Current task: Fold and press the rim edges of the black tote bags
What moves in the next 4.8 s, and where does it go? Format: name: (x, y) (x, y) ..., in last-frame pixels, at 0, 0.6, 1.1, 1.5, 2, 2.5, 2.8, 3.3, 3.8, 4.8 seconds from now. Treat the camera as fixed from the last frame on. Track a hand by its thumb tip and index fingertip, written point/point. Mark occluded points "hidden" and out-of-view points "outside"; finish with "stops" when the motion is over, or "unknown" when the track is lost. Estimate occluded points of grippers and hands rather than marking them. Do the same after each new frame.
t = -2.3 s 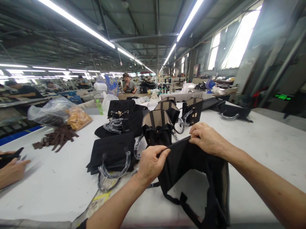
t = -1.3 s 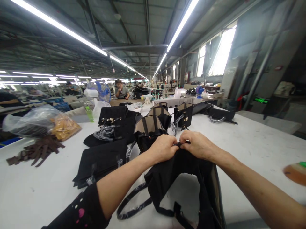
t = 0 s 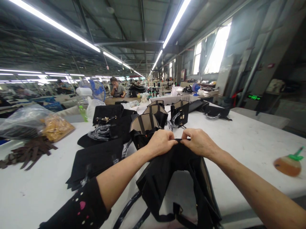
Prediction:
black tote bag with wrapped handles: (178, 175) (185, 172) (189, 173) (192, 169) (191, 169) (186, 168) (185, 168) (188, 167) (192, 169) (191, 169)
left hand: (177, 142)/(172, 144) (174, 150)/(175, 136) (186, 146)/(182, 142) (181, 139)/(177, 141) (184, 144)/(183, 140) (175, 153)/(175, 151) (179, 153)/(178, 150) (180, 149)/(179, 149) (188, 154)/(185, 146) (184, 156)/(181, 157)
right hand: (183, 140)/(184, 142) (214, 148)/(210, 144) (213, 181)/(212, 162) (218, 163)/(217, 158) (215, 158)/(215, 148) (205, 155)/(196, 151) (198, 163)/(191, 152) (210, 162)/(203, 148) (221, 165)/(223, 154) (219, 157)/(218, 152)

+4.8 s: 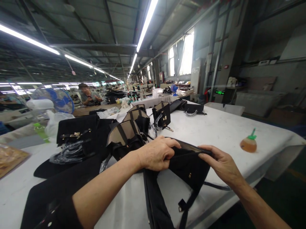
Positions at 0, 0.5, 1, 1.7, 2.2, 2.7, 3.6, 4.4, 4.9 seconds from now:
black tote bag with wrapped handles: (176, 173) (175, 173) (176, 171) (176, 170) (178, 169) (183, 178) (187, 177) stops
left hand: (168, 161)/(165, 163) (168, 146)/(164, 147) (168, 140)/(166, 142) (168, 138)/(165, 140) (168, 138)/(165, 140) (168, 162)/(164, 144) (171, 148)/(167, 148) (173, 143)/(168, 145) (172, 142)/(169, 145)
right hand: (199, 154)/(198, 148) (200, 153)/(197, 148) (199, 151)/(197, 148) (190, 145)/(189, 145) (178, 141)/(182, 143) (186, 145)/(191, 151) (185, 146)/(188, 152) (184, 146)/(190, 153) (182, 144)/(178, 146)

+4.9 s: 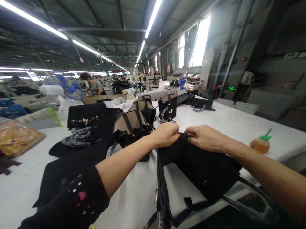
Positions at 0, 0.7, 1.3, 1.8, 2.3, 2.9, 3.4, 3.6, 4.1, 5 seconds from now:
black tote bag with wrapped handles: (194, 169) (184, 168) (183, 167) (181, 168) (176, 170) (165, 171) stops
left hand: (178, 135)/(175, 137) (159, 143)/(161, 137) (159, 143)/(161, 138) (162, 136)/(158, 136) (148, 156)/(156, 150) (160, 138)/(161, 136) (163, 139)/(163, 137) (166, 141)/(167, 136) (166, 138)/(166, 137) (168, 137)/(167, 139)
right hand: (189, 138)/(185, 139) (182, 134)/(181, 138) (174, 134)/(173, 135) (175, 133)/(176, 135) (174, 133)/(174, 136) (174, 135)/(174, 138) (174, 135)/(174, 138) (174, 135)/(174, 138) (171, 137)/(175, 139) (171, 135)/(173, 140)

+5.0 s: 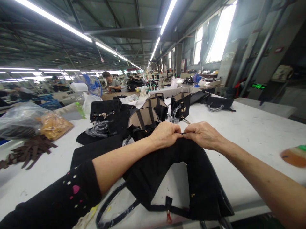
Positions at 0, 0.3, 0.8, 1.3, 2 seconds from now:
left hand: (181, 135)/(180, 137) (182, 134)/(179, 136) (183, 133)/(181, 135) (175, 139)/(177, 138) (146, 137)/(156, 147)
right hand: (184, 134)/(187, 139) (197, 116)/(194, 126) (188, 132)/(190, 135) (185, 130)/(183, 132) (179, 131)/(180, 136)

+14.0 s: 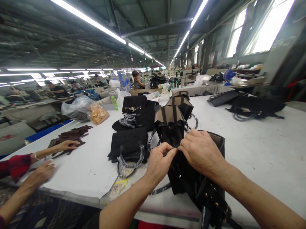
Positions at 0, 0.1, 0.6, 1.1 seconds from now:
right hand: (182, 146)/(186, 151) (187, 145)/(191, 150) (198, 138)/(199, 143) (196, 138)/(192, 137)

